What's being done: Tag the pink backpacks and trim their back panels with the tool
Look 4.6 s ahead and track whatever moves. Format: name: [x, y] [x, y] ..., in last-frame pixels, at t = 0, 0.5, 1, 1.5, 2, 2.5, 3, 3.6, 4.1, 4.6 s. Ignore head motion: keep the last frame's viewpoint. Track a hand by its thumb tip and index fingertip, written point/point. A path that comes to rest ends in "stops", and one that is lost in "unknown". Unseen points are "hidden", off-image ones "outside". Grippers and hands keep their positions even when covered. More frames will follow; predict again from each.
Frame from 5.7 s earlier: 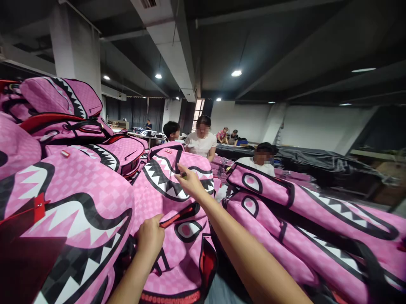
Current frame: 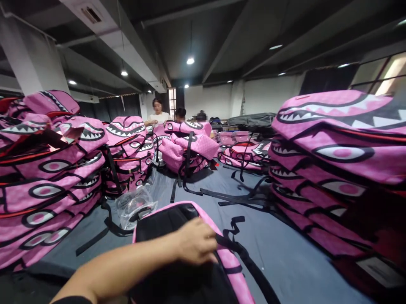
pink shark backpack: [187, 258] [170, 236] [184, 259] [183, 276] [185, 274] [179, 263] [176, 257] [173, 251] [174, 252] [184, 272]
green trimming tool: hidden hidden hidden [234, 275] [224, 279] [231, 258] [219, 248] [216, 243] [217, 238] [216, 242]
left hand: [211, 240]/[205, 232] [213, 259]/[208, 245] [208, 239]/[199, 233] [202, 254]/[201, 246] [195, 247]/[185, 234] [203, 258]/[199, 254] [201, 258]/[198, 256] [201, 256]/[197, 255] [200, 256]/[197, 254] [204, 260]/[197, 255]

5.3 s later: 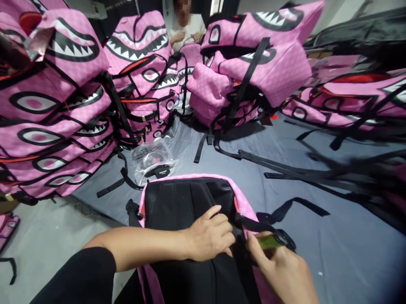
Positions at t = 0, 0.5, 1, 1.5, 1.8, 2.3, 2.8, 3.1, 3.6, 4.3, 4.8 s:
pink shark backpack: [197, 245] [197, 259] [201, 275] outside outside outside outside [216, 298] [214, 292] [207, 286] [208, 282]
green trimming tool: [270, 241] [288, 267] [304, 297] outside outside outside [255, 291] [249, 288] [243, 287] [242, 283] [240, 280]
left hand: [237, 256]/[226, 240] [234, 258]/[224, 246] [217, 239]/[211, 221] outside/[217, 291] [215, 255]/[236, 228] [210, 258]/[256, 239] [220, 249]/[243, 224] [220, 245]/[241, 223] [219, 240]/[240, 222] [218, 241]/[240, 221] [219, 241]/[243, 224]
right hand: [246, 238]/[245, 240] [265, 248]/[263, 259] [272, 277]/[269, 264] outside/[227, 298] outside outside/[238, 283] [237, 285]/[231, 270] [232, 280]/[226, 266] [224, 278]/[222, 262] [231, 278]/[223, 266] [231, 278]/[223, 267]

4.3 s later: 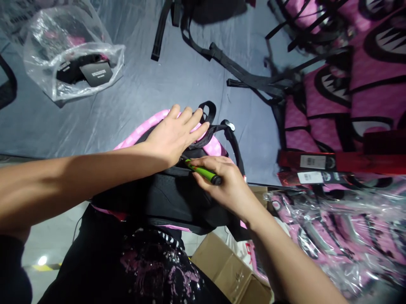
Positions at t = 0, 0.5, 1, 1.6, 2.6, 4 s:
pink shark backpack: [171, 182] [172, 179] [172, 180] [180, 186] [202, 204] [180, 193]
green trimming tool: [204, 172] [202, 171] [199, 169] [199, 168] [175, 167] [176, 166]
left hand: [182, 147]/[207, 123] [184, 147]/[209, 125] [183, 145]/[206, 124] [180, 149]/[208, 123] [147, 144]/[181, 112] [144, 141]/[177, 111]
right hand: [194, 172]/[188, 166] [194, 171]/[188, 166] [193, 170]/[188, 165] [193, 169]/[188, 165] [168, 168]/[164, 163] [164, 166]/[157, 158]

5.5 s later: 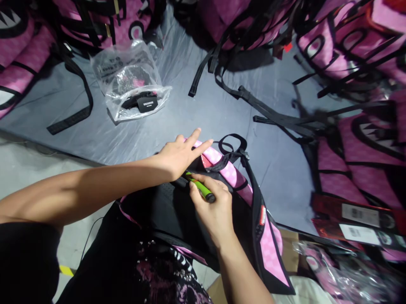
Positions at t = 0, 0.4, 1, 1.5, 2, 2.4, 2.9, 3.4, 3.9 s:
pink shark backpack: [203, 215] [183, 210] [165, 157] [158, 177] [177, 227] [178, 211] [171, 217] [168, 211] [181, 213]
green trimming tool: [202, 188] [191, 191] hidden hidden [207, 195] [199, 185] [176, 181] [197, 181] [224, 182]
small black tag: hidden hidden [143, 102] [168, 134] [170, 174] [172, 173] hidden hidden hidden
left hand: [176, 158]/[210, 141] [155, 159]/[183, 138] [144, 164]/[172, 133] [149, 153]/[165, 129] [169, 180]/[167, 174] [154, 191]/[155, 186] [140, 182]/[122, 154] [134, 178]/[127, 155] [134, 173]/[127, 155]
right hand: [191, 183]/[188, 177] [187, 181]/[183, 183] [151, 98]/[147, 99] [198, 125]/[175, 122] [192, 183]/[187, 178] [195, 178]/[182, 173] [180, 181]/[171, 182] [167, 176]/[158, 172] [181, 179]/[172, 187]

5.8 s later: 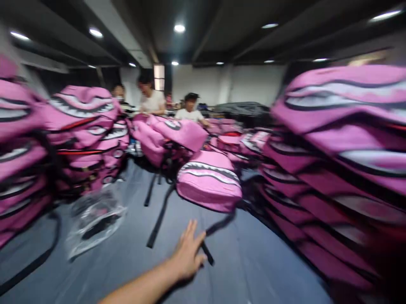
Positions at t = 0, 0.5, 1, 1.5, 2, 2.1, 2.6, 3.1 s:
pink shark backpack: [346, 114] [300, 176] [234, 264] outside outside outside outside outside
left hand: [194, 254]/[198, 230] [166, 281]/[167, 243] unknown

